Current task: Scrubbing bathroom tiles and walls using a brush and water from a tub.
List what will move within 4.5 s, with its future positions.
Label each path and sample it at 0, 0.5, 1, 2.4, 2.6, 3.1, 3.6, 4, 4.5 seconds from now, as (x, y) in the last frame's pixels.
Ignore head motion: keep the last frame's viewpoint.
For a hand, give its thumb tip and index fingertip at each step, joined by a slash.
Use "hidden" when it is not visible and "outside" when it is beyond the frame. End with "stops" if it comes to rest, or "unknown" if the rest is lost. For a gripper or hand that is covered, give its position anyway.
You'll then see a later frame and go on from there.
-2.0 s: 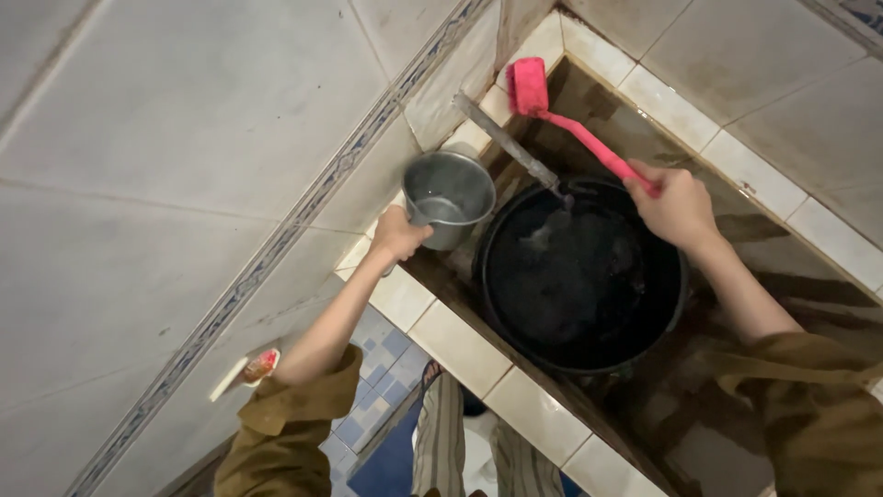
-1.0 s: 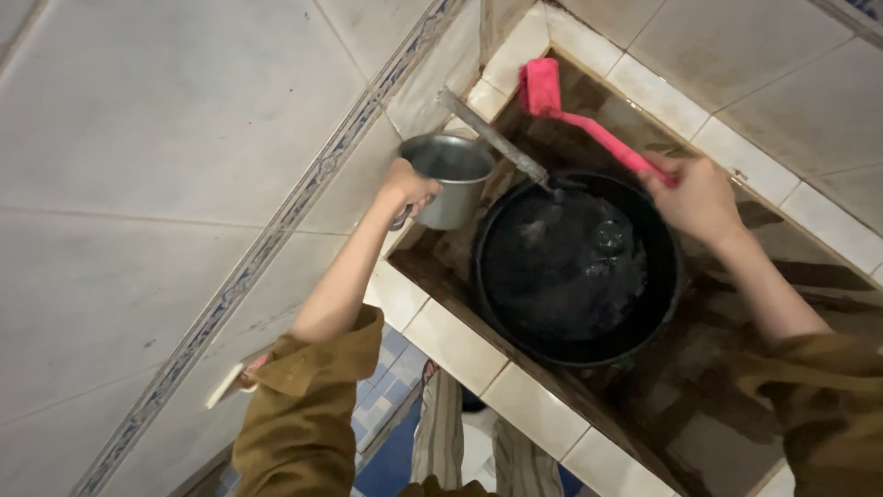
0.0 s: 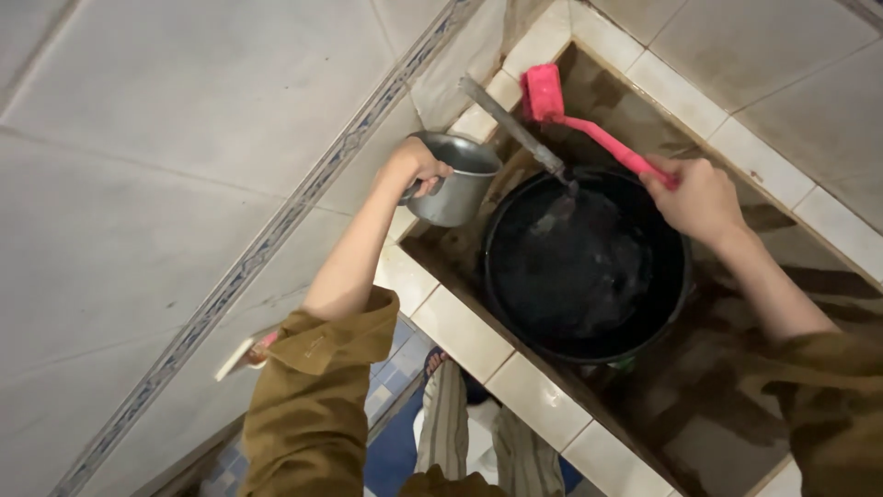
gray plastic water dipper: (450, 179) (461, 183) (458, 185) (432, 210) (504, 142) (552, 47) (542, 63) (564, 47) (520, 79)
pink long-handled scrub brush: (582, 126) (575, 133) (569, 141) (617, 144) (653, 168) (691, 216) (703, 231) (709, 210) (682, 107)
left hand: (454, 172)/(434, 177) (455, 178)/(444, 186) (463, 168)/(439, 182) (418, 219)/(405, 243) (477, 144)/(473, 155) (538, 35)/(540, 44) (550, 37)/(553, 45) (563, 43)/(562, 51) (494, 150)/(480, 167)
right hand: (644, 180)/(651, 161) (637, 183)/(641, 165) (632, 194)/(634, 172) (712, 212)/(718, 195) (733, 228)/(735, 217) (763, 286)/(757, 268) (780, 310)/(771, 289) (764, 299)/(774, 276) (729, 187)/(725, 162)

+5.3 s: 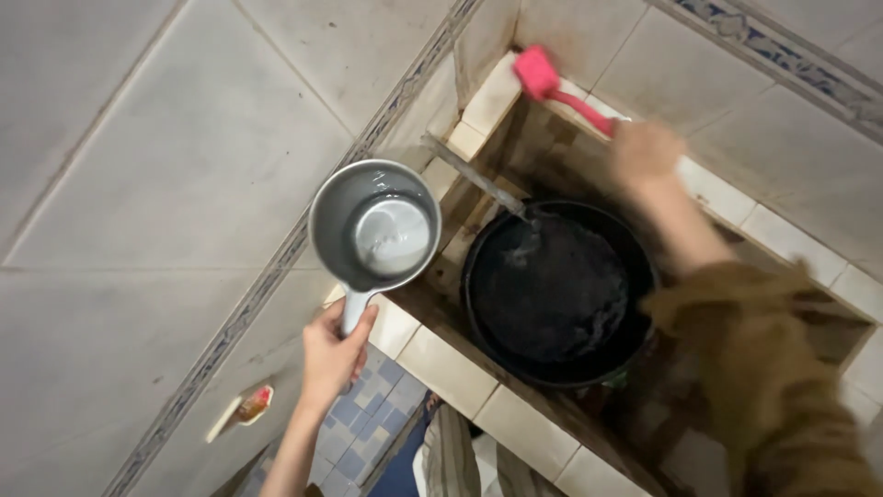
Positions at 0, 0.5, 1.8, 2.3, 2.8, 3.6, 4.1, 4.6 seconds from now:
gray plastic water dipper: (374, 231) (334, 284) (261, 393) (211, 449) (267, 405) (281, 369) (332, 320) (361, 263)
pink long-handled scrub brush: (566, 98) (563, 116) (545, 135) (437, 269) (454, 227) (431, 238) (443, 231) (449, 226)
left hand: (374, 310)/(374, 306) (342, 365)/(345, 367) (275, 483)/(281, 476) outside (272, 496)/(279, 486) (244, 446)/(246, 448) (300, 392)/(308, 387) (333, 337)/(339, 334)
right hand: (618, 134)/(618, 138) (612, 176)/(614, 170) (599, 204)/(603, 192) (488, 318)/(486, 303) (486, 286)/(485, 274) (442, 295)/(447, 289) (464, 311)/(474, 289) (470, 318)/(479, 293)

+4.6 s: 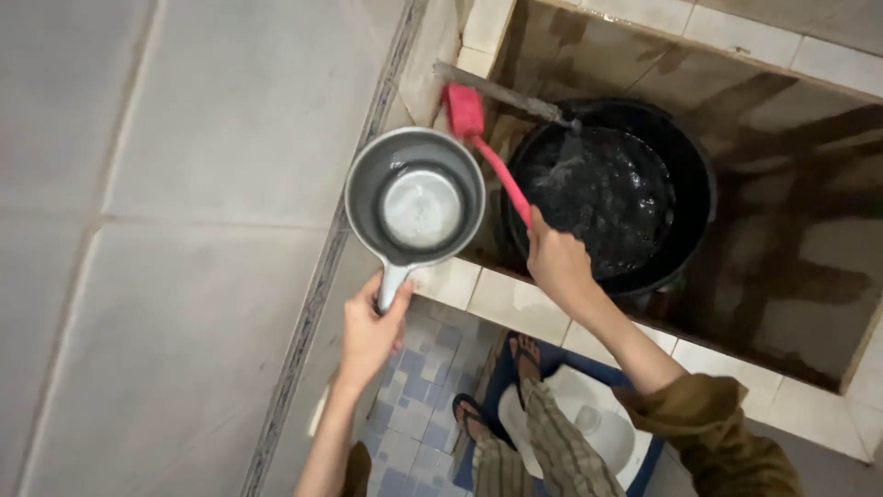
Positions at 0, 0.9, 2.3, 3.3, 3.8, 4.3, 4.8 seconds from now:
gray plastic water dipper: (414, 202) (410, 147) (368, 276) (312, 439) (314, 472) outside outside
pink long-handled scrub brush: (484, 149) (490, 147) (462, 215) (428, 295) (446, 317) (481, 325) (497, 318)
left hand: (410, 283)/(412, 282) (396, 240)/(395, 231) (354, 370)/(357, 350) outside outside outside outside
right hand: (532, 236)/(533, 210) (537, 235)/(536, 210) (510, 296)/(509, 269) (470, 359)/(474, 357) (509, 380)/(502, 359) (566, 364)/(541, 336) (560, 334)/(550, 322)

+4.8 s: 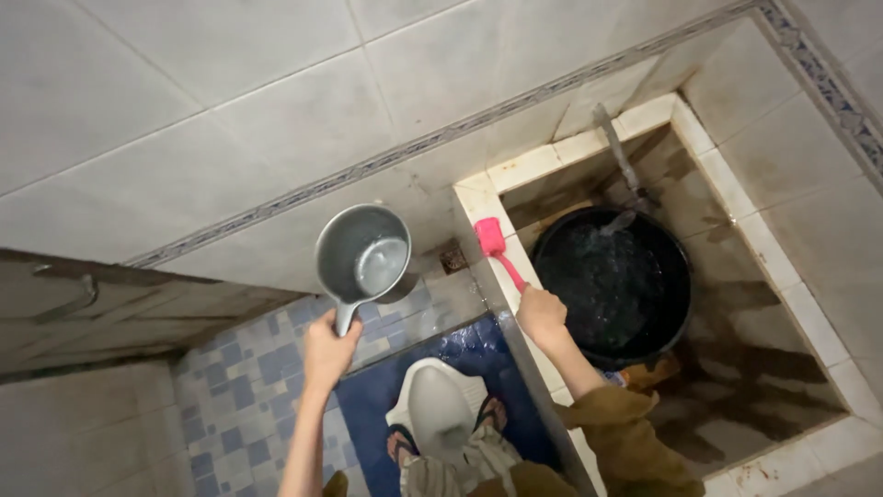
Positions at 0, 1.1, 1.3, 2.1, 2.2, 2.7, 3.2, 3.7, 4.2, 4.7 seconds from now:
gray plastic water dipper: (363, 258) (371, 294) (376, 288) (374, 291) (369, 284) (363, 269) (360, 268) (358, 265) (363, 261) (393, 253)
pink long-handled scrub brush: (502, 258) (487, 244) (521, 289) (518, 256) (505, 235) (530, 256) (511, 259) (506, 266) (508, 249) (500, 271)
left hand: (357, 319)/(351, 322) (358, 355)/(350, 354) (369, 349)/(359, 349) (374, 355)/(365, 363) (371, 348)/(360, 356) (365, 333)/(355, 338) (364, 331)/(355, 337) (363, 327)/(354, 334) (364, 323)/(355, 328) (389, 314)/(379, 316)
right hand: (528, 297)/(527, 290) (515, 280)/(521, 287) (565, 341)/(563, 328) (560, 305)/(558, 289) (542, 272)/(543, 268) (566, 301)/(564, 288) (552, 300)/(548, 291) (548, 302)/(544, 295) (558, 291)/(552, 280) (553, 320)/(546, 304)

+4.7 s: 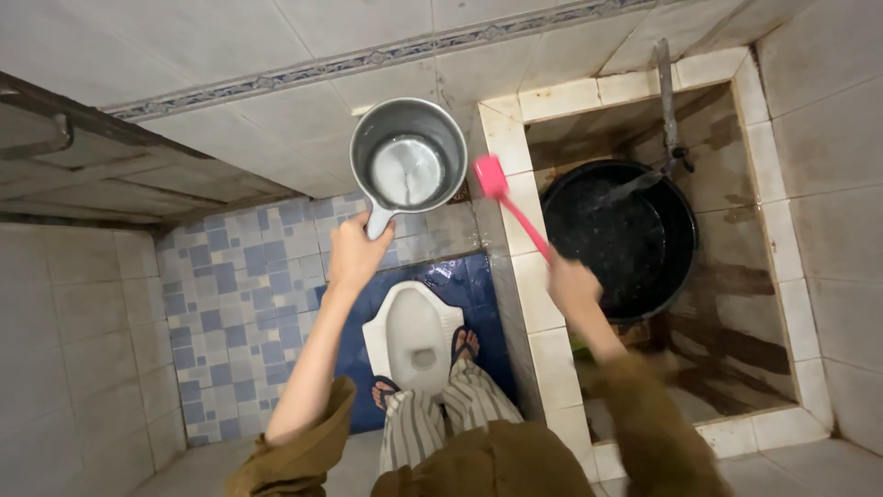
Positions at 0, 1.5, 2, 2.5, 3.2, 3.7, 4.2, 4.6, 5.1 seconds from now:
gray plastic water dipper: (407, 160) (374, 157) (381, 139) (444, 178) (538, 239) (545, 244) (528, 211) (519, 209) (518, 214)
pink long-handled scrub brush: (510, 206) (499, 185) (527, 281) (508, 281) (536, 349) (544, 411) (533, 423) (504, 329) (521, 452)
left hand: (392, 223)/(380, 224) (354, 216)/(344, 216) (339, 179)/(329, 175) (393, 206)/(386, 195) (478, 258)/(466, 248) (486, 261)/(481, 248) (468, 223)/(463, 212) (460, 222)/(457, 210) (460, 230)/(454, 217)
right hand: (553, 265)/(549, 248) (526, 241)/(528, 229) (492, 324)/(507, 317) (473, 333)/(485, 329) (492, 386)/(502, 384) (491, 427)/(489, 429) (473, 437)/(480, 444) (447, 360)/(464, 365) (464, 458)/(462, 460)

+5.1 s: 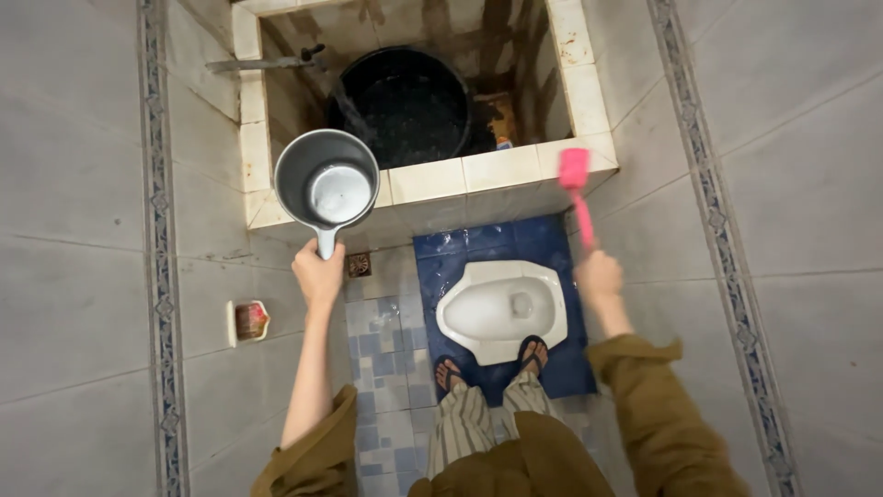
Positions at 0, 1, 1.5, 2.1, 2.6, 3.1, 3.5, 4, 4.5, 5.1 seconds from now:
gray plastic water dipper: (327, 184) (390, 173) (401, 170) (410, 162) (414, 155) (416, 150) (405, 159) (364, 189) (353, 199) (305, 207)
pink long-handled scrub brush: (579, 202) (505, 188) (622, 165) (622, 172) (631, 202) (623, 156) (618, 161) (492, 190) (508, 178) (546, 181)
left hand: (338, 239)/(329, 245) (400, 224)/(390, 234) (411, 220)/(400, 232) (418, 214)/(409, 226) (418, 213)/(408, 221) (420, 208)/(412, 216) (411, 214)/(399, 227) (381, 244)/(367, 251) (368, 253)/(354, 267) (317, 265)/(308, 276)
right hand: (586, 257)/(591, 260) (541, 238)/(540, 223) (645, 226)/(647, 219) (646, 226)/(647, 223) (659, 261)/(663, 250) (640, 200)/(646, 201) (641, 209)/(638, 203) (527, 242)/(525, 227) (533, 234)/(535, 215) (558, 243)/(558, 236)

